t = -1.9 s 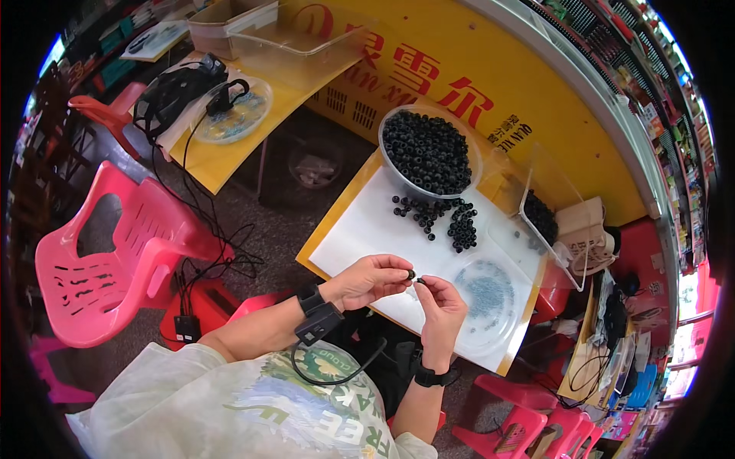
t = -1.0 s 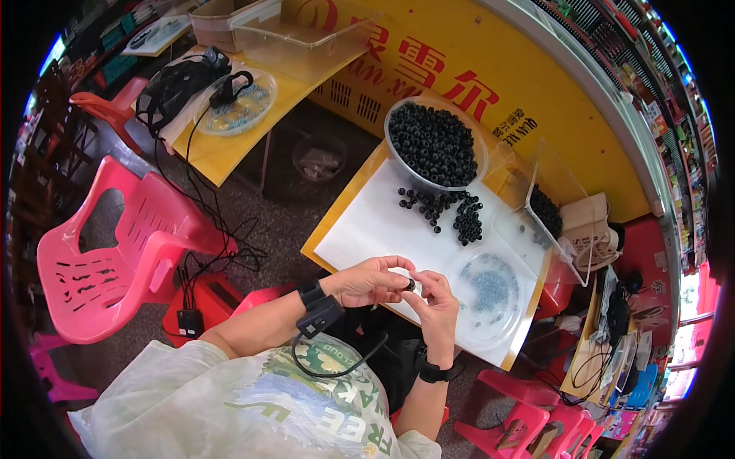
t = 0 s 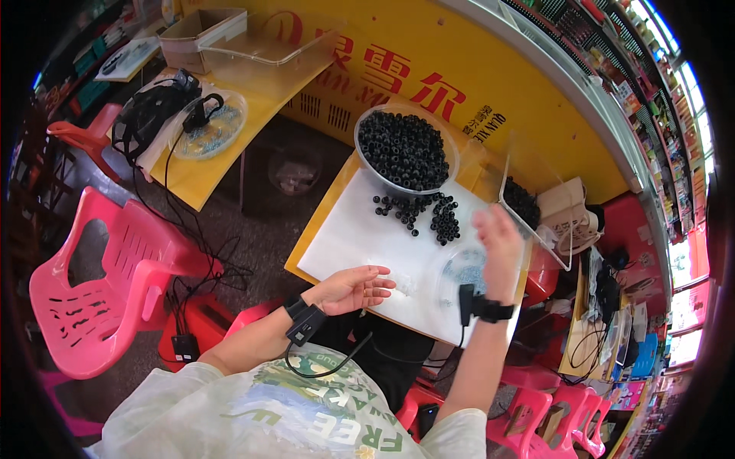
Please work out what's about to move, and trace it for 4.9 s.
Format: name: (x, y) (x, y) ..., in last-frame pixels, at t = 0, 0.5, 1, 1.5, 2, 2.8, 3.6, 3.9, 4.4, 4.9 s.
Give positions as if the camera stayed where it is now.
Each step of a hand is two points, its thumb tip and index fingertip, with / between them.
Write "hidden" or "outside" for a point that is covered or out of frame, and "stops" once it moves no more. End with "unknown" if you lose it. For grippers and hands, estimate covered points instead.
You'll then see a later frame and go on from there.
black plastic ring cap: hidden (398, 247) (379, 274) (389, 283) (399, 286) (384, 274) (386, 269) (391, 271) (396, 273) (396, 279)
small black plastic insert: hidden hidden hidden hidden hidden hidden (422, 246) (413, 274) (401, 279) (397, 282)
left hand: (374, 269)/(388, 273) (370, 263)/(379, 256) (373, 271)/(378, 267) (384, 282)/(391, 277) (393, 284)/(401, 279) (376, 271)/(385, 270) (378, 266)/(385, 262) (383, 268)/(389, 264) (388, 271)/(394, 267) (389, 276)/(396, 271)
right hand: (488, 219)/(492, 207) (399, 251)/(402, 245) (481, 309)/(484, 304) (481, 306)/(483, 302) (405, 298)/(409, 292) (398, 270)/(398, 264) (428, 244)/(424, 238) (418, 279)/(416, 268) (403, 286)/(407, 276) (396, 290)/(402, 281)

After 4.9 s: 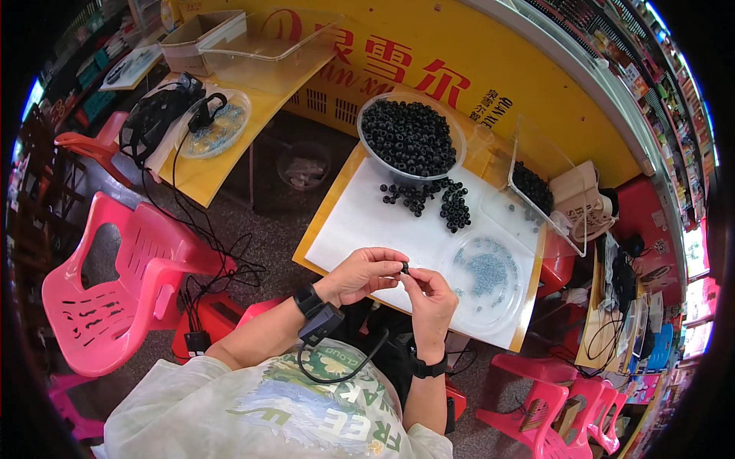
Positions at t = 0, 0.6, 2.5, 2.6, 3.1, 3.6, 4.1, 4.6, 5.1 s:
black plastic ring cap: hidden hidden (392, 260) (388, 266) (385, 260) (393, 263) (401, 266) (408, 266) (387, 253)
left hand: (397, 264)/(405, 260) (395, 274)/(404, 268) (386, 260)/(390, 255) (382, 265)/(386, 260) (380, 260)/(384, 255) unknown
right hand: (405, 279)/(411, 270) (398, 287)/(401, 272) (402, 269)/(404, 256) (429, 289)/(431, 277) (495, 302)/(495, 294) (499, 300)/(501, 297) (484, 287)/(485, 281) (413, 270)/(415, 260) (445, 209)/(446, 204)

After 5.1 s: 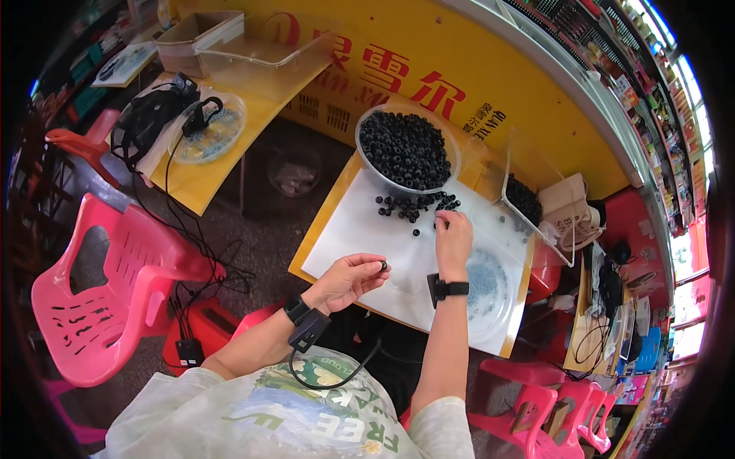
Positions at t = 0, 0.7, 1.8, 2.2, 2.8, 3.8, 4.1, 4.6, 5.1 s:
black plastic ring cap: (384, 265) (380, 263) (391, 256) (400, 263) (403, 279) (391, 281) (386, 284) hidden hidden
small black plastic insert: hidden hidden (417, 249) (405, 267) (404, 281) (392, 283) (387, 286) hidden hidden
left hand: (376, 264)/(382, 259) (372, 261)/(377, 256) (382, 255)/(390, 250) (391, 261)/(399, 255) (396, 274)/(404, 271) (386, 275)/(391, 271) (383, 277)/(386, 275) (378, 293)/(387, 284) (383, 262)/(394, 267)
right hand: (439, 221)/(440, 216) (425, 214)/(428, 209) (420, 253)/(425, 241) (408, 275)/(412, 267) (398, 290)/(408, 280) (390, 291)/(397, 286) (385, 293)/(395, 287) (377, 305)/(381, 289) (513, 215)/(516, 200)

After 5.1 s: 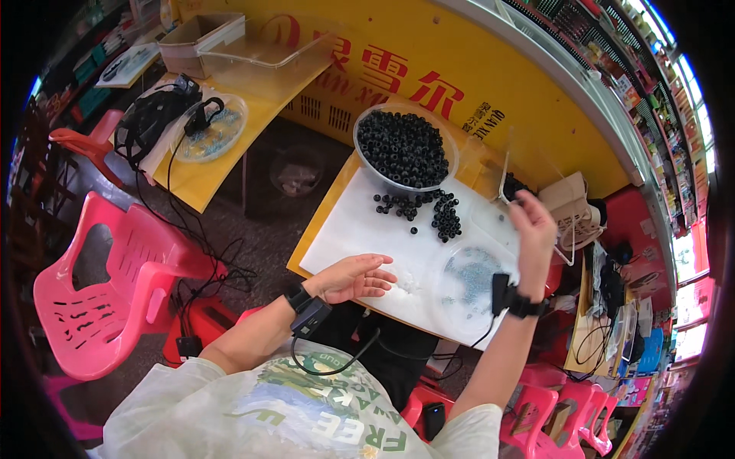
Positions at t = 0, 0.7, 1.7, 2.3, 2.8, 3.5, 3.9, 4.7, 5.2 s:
black plastic ring cap: hidden (414, 223) (381, 265) (379, 266) (378, 267) (377, 268) (378, 267) (378, 267) (410, 280)
left hand: (380, 259)/(391, 264) (376, 262)/(386, 264) (376, 261)/(383, 261) (375, 262)/(382, 262) (374, 262)/(381, 261) (374, 264)/(380, 263) (373, 264)/(380, 263) (374, 264)/(380, 263) (404, 276)/(409, 272)
right hand: (509, 211)/(513, 197) (421, 217)/(425, 216) (464, 308)/(465, 301) (471, 311)/(476, 304) (464, 315)/(464, 308) (470, 304)/(473, 292) (486, 316)/(484, 307) (471, 305)/(473, 299) (427, 288)/(431, 282)

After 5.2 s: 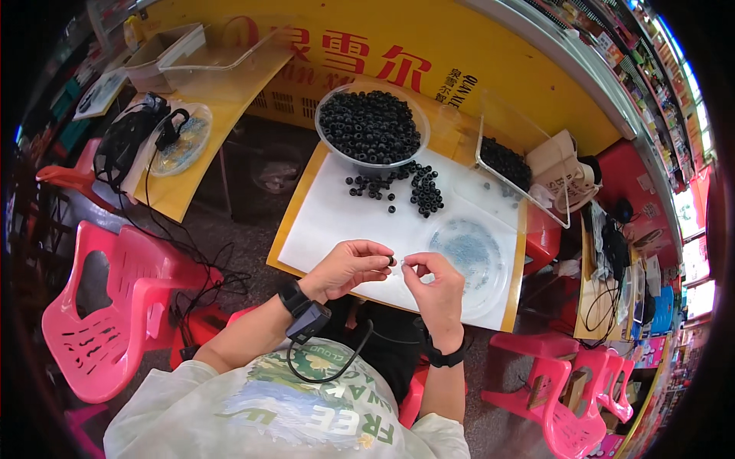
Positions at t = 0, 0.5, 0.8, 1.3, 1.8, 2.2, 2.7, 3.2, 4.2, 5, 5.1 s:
black plastic ring cap: (392, 262) (381, 257) (370, 249) (353, 237) (354, 237) (377, 240) (381, 240) (377, 252) hidden hidden hidden
small black plastic insert: hidden hidden hidden hidden hidden (398, 237) (387, 242) (380, 253) hidden hidden hidden
left hand: (384, 259)/(390, 254) (373, 254)/(378, 249) (362, 247)/(367, 242) (345, 239)/(349, 233) (347, 236)/(352, 231) (367, 238)/(374, 232) (372, 238)/(379, 232) (369, 249)/(379, 238) (357, 249)/(374, 251) (360, 248)/(367, 244) (358, 248)/(365, 245)
right hand: (409, 269)/(412, 261) (387, 262)/(387, 249) (367, 261)/(368, 236) (394, 192)/(397, 187) (398, 199)/(397, 194) (402, 241)/(401, 230) (390, 248)/(391, 239) (377, 263)/(383, 246) (438, 205)/(447, 187) (387, 259)/(388, 251) (423, 268)/(423, 263)

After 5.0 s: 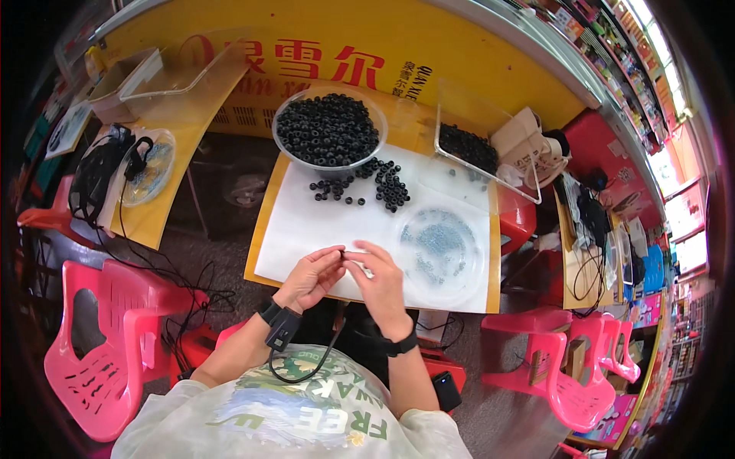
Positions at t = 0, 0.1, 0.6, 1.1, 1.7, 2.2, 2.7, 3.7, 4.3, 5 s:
black plastic ring cap: (342, 254) (338, 252) (336, 253) (367, 264) (361, 266) (338, 249) (325, 243) (346, 248) (346, 258) (345, 268)
small black plastic insert: hidden hidden hidden hidden hidden hidden (350, 191) (347, 252) (349, 259) (347, 269)
left hand: (333, 252)/(339, 247) (331, 251)/(338, 247) (330, 251)/(338, 249) (358, 260)/(366, 255) (353, 264)/(358, 259) (329, 248)/(336, 244) (317, 243)/(325, 238) (338, 248)/(345, 241) (340, 257)/(347, 247) (335, 263)/(351, 253)
right hand: (360, 259)/(360, 251) (398, 263)/(397, 258) (457, 263)/(456, 256) (405, 269)/(408, 260) (366, 272)/(371, 265) (346, 260)/(344, 247) (351, 193)/(352, 187) (352, 257)/(353, 248) (350, 265)/(349, 254) (347, 276)/(344, 264)

